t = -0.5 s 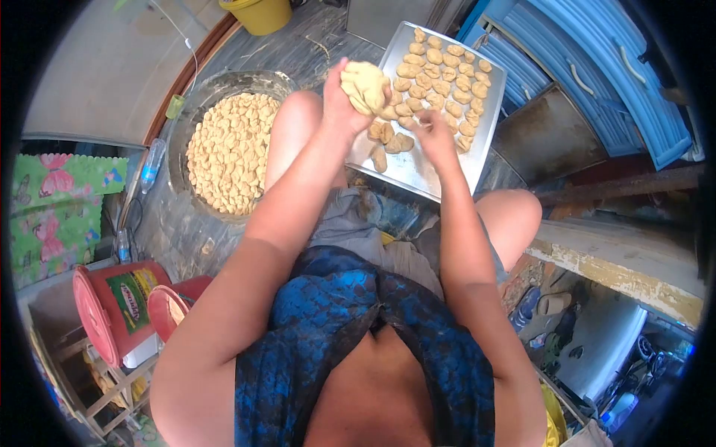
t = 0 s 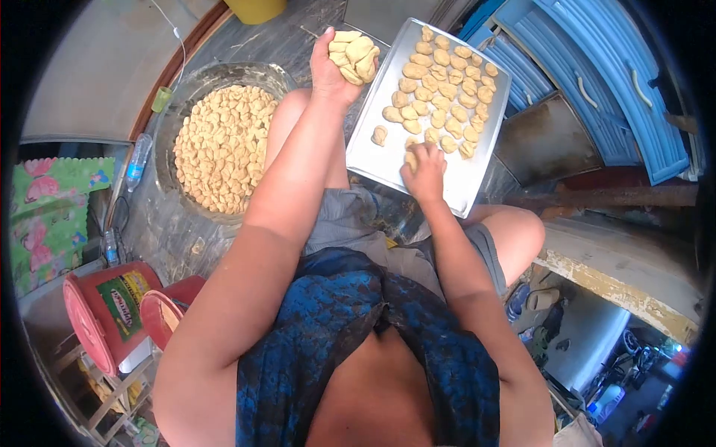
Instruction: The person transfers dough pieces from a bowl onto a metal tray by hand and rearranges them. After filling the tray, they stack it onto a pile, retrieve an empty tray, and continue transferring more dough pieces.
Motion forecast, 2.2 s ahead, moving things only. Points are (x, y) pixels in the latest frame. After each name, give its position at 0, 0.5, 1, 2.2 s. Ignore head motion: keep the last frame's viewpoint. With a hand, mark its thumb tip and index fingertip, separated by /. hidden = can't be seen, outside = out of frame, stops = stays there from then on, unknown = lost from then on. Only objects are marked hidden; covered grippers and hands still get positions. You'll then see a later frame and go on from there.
handful of dough pieces: (354, 57) (365, 51) (360, 52) (369, 55)
small group of dough pieces: (413, 156) (416, 144) (413, 141) (428, 157)
left hand: (325, 30)/(353, 33) (338, 28)/(361, 28) (340, 27)/(360, 31) (352, 29)/(367, 35)
right hand: (405, 167)/(409, 148) (396, 155)/(398, 137) (406, 150)/(412, 136) (439, 175)/(449, 164)

